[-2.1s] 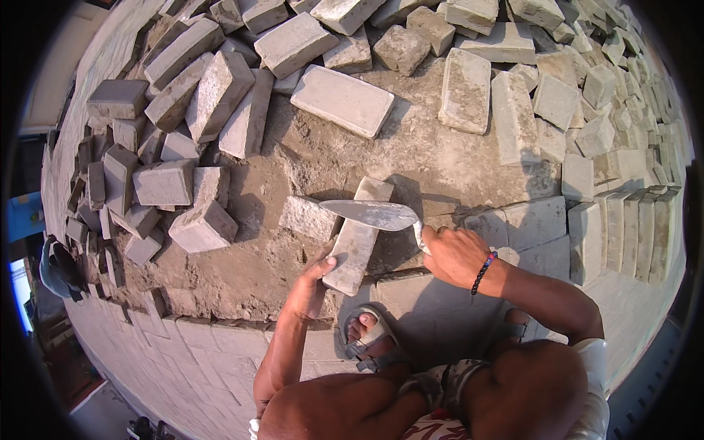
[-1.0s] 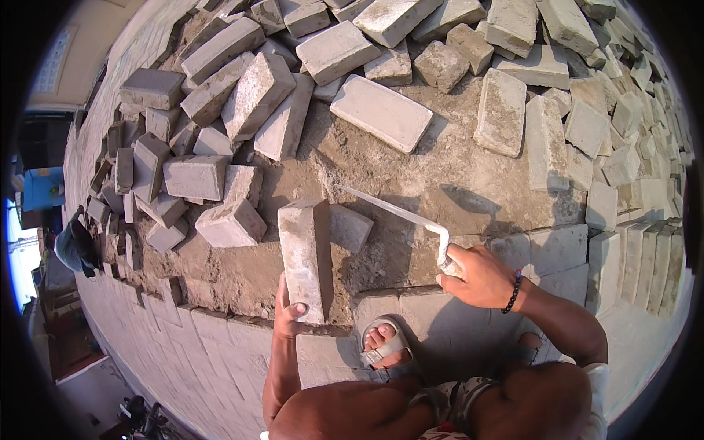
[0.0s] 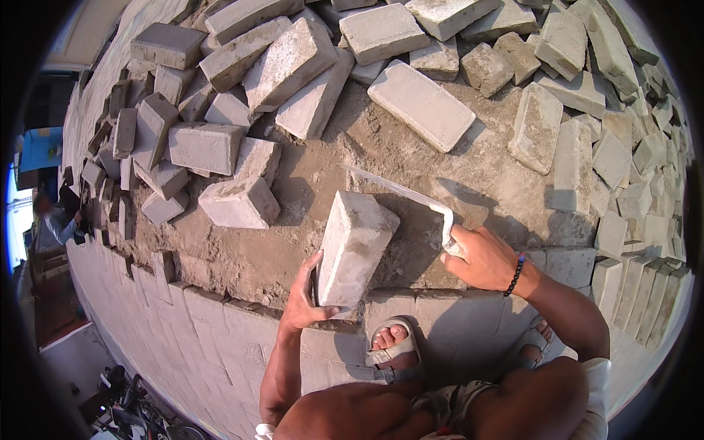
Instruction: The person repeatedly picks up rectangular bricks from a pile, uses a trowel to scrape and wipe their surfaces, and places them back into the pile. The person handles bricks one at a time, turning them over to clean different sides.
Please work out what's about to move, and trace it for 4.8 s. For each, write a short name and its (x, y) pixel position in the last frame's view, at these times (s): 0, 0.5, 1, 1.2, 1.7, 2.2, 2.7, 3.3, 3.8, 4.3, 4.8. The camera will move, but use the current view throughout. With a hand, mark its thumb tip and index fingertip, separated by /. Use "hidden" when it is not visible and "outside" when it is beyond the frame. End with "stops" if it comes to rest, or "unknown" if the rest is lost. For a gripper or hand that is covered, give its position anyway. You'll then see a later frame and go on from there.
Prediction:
steel trowel with wooden handle: (418, 198) (455, 192) (427, 212) (426, 210) (413, 230) (469, 247) (446, 282) (481, 246) (450, 299) (461, 288) (461, 269)
gray rectangular paving brick: (354, 249) (374, 247) (374, 234) (376, 235) (373, 239) (412, 256) (430, 264) stops
left hand: (339, 313)/(322, 253) (352, 307)/(335, 257) (371, 292)/(351, 252) (374, 293)/(355, 254) (338, 276)/(331, 258) (405, 296)/(373, 269) (422, 300)/(395, 274) (424, 300)/(398, 275) (424, 298)/(392, 278) (423, 304)/(389, 283) (418, 305)/(387, 280)
right hand: (449, 258)/(455, 246) (474, 257)/(479, 247) (467, 260)/(477, 248) (464, 264)/(475, 252) (461, 271)/(469, 259) (487, 323)/(496, 301) (474, 343)/(486, 320) (489, 316)/(500, 301) (483, 350)/(496, 334) (490, 350)/(497, 332) (494, 325)/(500, 310)

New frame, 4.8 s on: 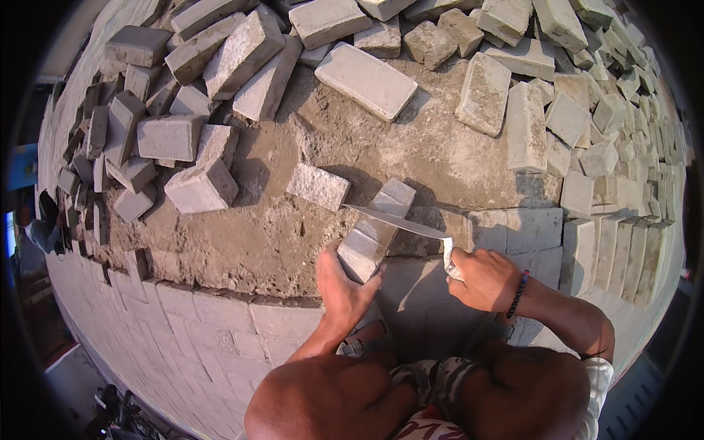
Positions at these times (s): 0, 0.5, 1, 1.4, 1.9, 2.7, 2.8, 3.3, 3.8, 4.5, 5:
steel trowel with wooden handle: (412, 227) (417, 224) (404, 245) (417, 224) (427, 202) (421, 216) (416, 208) (423, 211) (477, 208) (533, 246) (564, 337)
gray rectangular paving brick: (376, 228) (352, 218) (353, 210) (354, 212) (362, 219) (352, 229) (356, 227) (355, 232) (353, 243) (419, 227) (578, 246)
left hand: (375, 269)/(340, 245) (349, 241)/(301, 218) (349, 237)/(306, 214) (352, 234)/(306, 213) (352, 239)/(316, 220) (351, 253)/(314, 218) (356, 255)/(321, 219) (342, 277)/(314, 234) (323, 249)/(342, 228) (405, 233)/(395, 199) (592, 246)/(578, 234)
right hand: (455, 281)/(461, 267) (461, 276)/(466, 262) (451, 285)/(457, 268) (449, 265)/(458, 249) (441, 250)/(448, 241) (434, 267)/(441, 268) (430, 265)/(433, 267) (445, 286)/(450, 268) (469, 282)/(473, 261) (523, 294)/(528, 288) (533, 348)/(531, 349)

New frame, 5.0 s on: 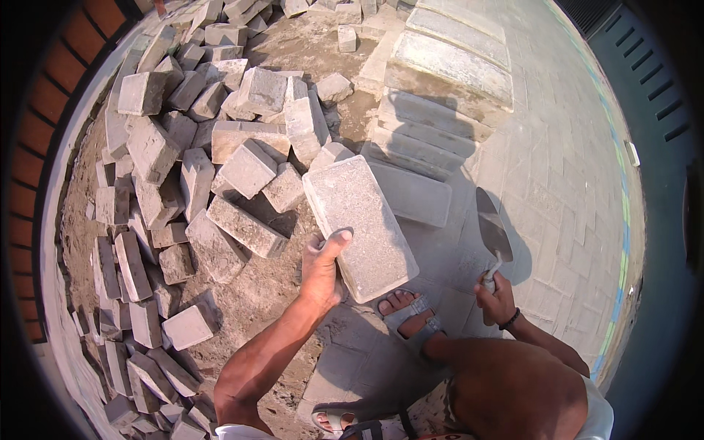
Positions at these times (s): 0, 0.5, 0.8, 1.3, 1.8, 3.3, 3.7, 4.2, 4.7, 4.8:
steel trowel with wooden handle: (494, 234) (499, 193) (479, 200) (486, 179) (464, 224) (302, 290) (242, 362) (245, 342) (236, 323) (233, 332)
gray rectangular paving brick: (360, 228) (402, 192) (399, 199) (408, 178) (439, 136) stops
gray rectangular paving brick: (189, 327) (189, 327) (189, 327) (189, 327) (189, 327) (227, 363) (239, 376) (238, 373) (236, 349) (234, 347)
gray rectangular paving brick: (412, 195) (404, 212) (399, 222) hidden hidden hidden hidden hidden hidden hidden
left hand: (347, 234)/(345, 224) (361, 219)/(339, 217) (371, 202)/(337, 200) (393, 182)/(354, 174) (326, 341)/(319, 304) (242, 376)/(190, 362) (258, 391)/(204, 382) (248, 399)/(199, 368) (241, 361)/(209, 346) (238, 361)/(209, 344)
right hand: (477, 288)/(480, 285) (471, 234)/(469, 226) (461, 229)/(454, 222) (468, 198)/(459, 194) (465, 270)/(465, 259) (351, 334)/(349, 321) (294, 393)/(291, 376) (282, 369)/(287, 357) (285, 360)/(277, 339) (284, 363)/(273, 342)

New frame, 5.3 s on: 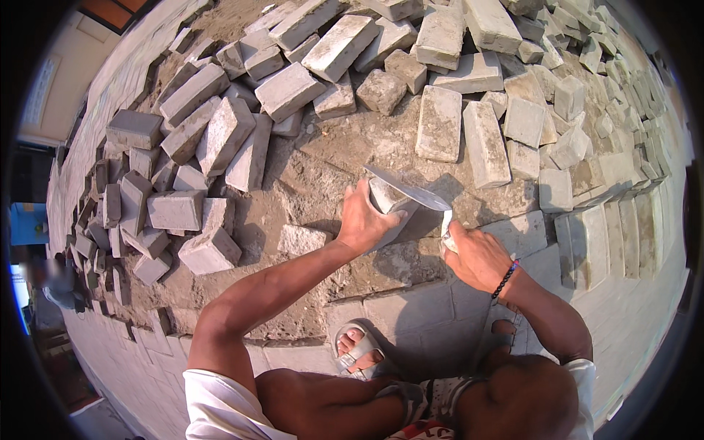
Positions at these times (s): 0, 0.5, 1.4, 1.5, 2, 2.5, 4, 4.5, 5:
steel trowel with wooden handle: (418, 195) (458, 179) (395, 220) (430, 186) (450, 187) (424, 162) (408, 246) (412, 272) (389, 282)
gray rectangular paving brick: (393, 206) (411, 193) (391, 198) (398, 202) (373, 214) (357, 232) (345, 260) stops
left hand: (401, 217)/(376, 188) (410, 214)/(382, 186) (397, 224)/(370, 195) (397, 224)/(370, 195) (378, 232)/(352, 198) (357, 248)/(331, 209) (340, 294)/(311, 260) stops
right hand: (452, 251)/(457, 233) (470, 239)/(476, 221) (447, 266)/(456, 248) (459, 244)/(467, 229) (466, 245)/(473, 228) (438, 250)/(436, 241) (428, 301)/(435, 289) (434, 322)/(441, 311) (430, 325)/(435, 311)

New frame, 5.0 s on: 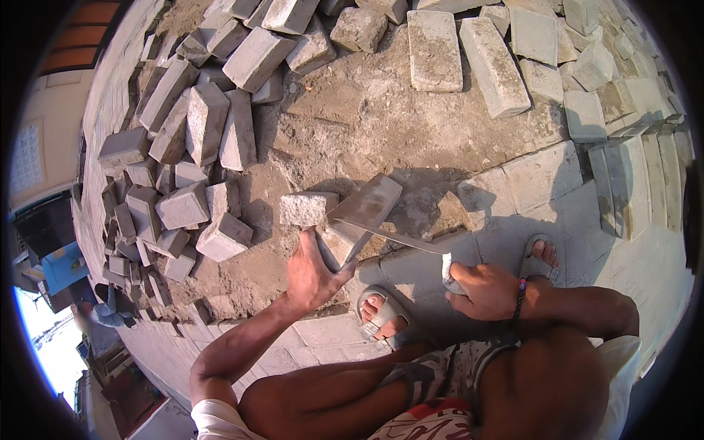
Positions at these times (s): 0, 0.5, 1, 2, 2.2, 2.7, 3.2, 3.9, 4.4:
steel trowel with wooden handle: (405, 240) (419, 192) (416, 187) (396, 169) (380, 218) (403, 200) (391, 200) (358, 186) (352, 252)
gray rectangular paving brick: (357, 221) (358, 224) (354, 232) (345, 244) (351, 241) (342, 239) (337, 237) (316, 246) (306, 232)
left hand: (354, 265)/(315, 230) (350, 263)/(319, 221) (338, 282)/(332, 238) (349, 254)/(318, 217) (346, 268)/(316, 233) (337, 272)/(307, 237) (334, 271)/(301, 229) (276, 230)/(303, 214) (262, 218)/(302, 203)
right hand: (455, 287)/(461, 269) (444, 246)/(450, 231) (440, 240)/(447, 224) (422, 236)/(431, 235) (421, 267)/(429, 257) (429, 256)/(436, 240) (433, 264)/(439, 245) (411, 244)/(416, 225) (402, 274)/(405, 255)

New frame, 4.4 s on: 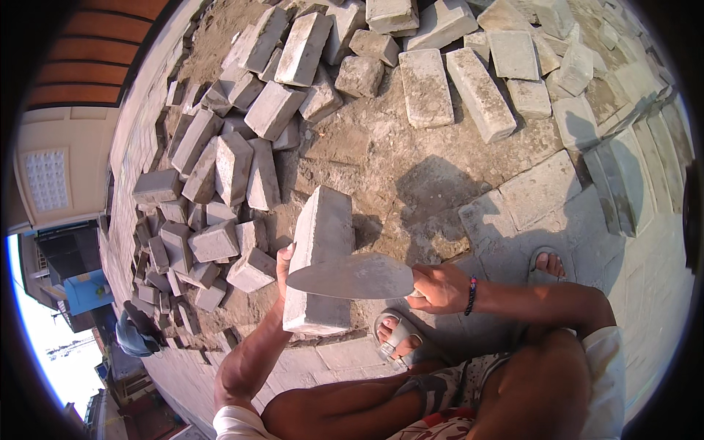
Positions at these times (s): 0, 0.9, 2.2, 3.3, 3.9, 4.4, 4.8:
steel trowel with wooden handle: (363, 277) (432, 192) (453, 232) (662, 257) (678, 248) (683, 260) (650, 209)
gray rectangular paving brick: (320, 260) (336, 231) (350, 220) (644, 181) stops
left hand: (285, 251)/(319, 238) (302, 223)/(329, 216) (327, 207)/(335, 186) (606, 220)/(593, 183) (377, 235)/(367, 214) (513, 132)/(464, 102) (489, 127)/(451, 109)
right hand: (409, 295)/(411, 278) (433, 261)/(433, 239) (500, 250)/(502, 235) (618, 273)/(620, 272) (643, 239)/(646, 244) (643, 245)/(646, 250) (627, 216)/(631, 208)

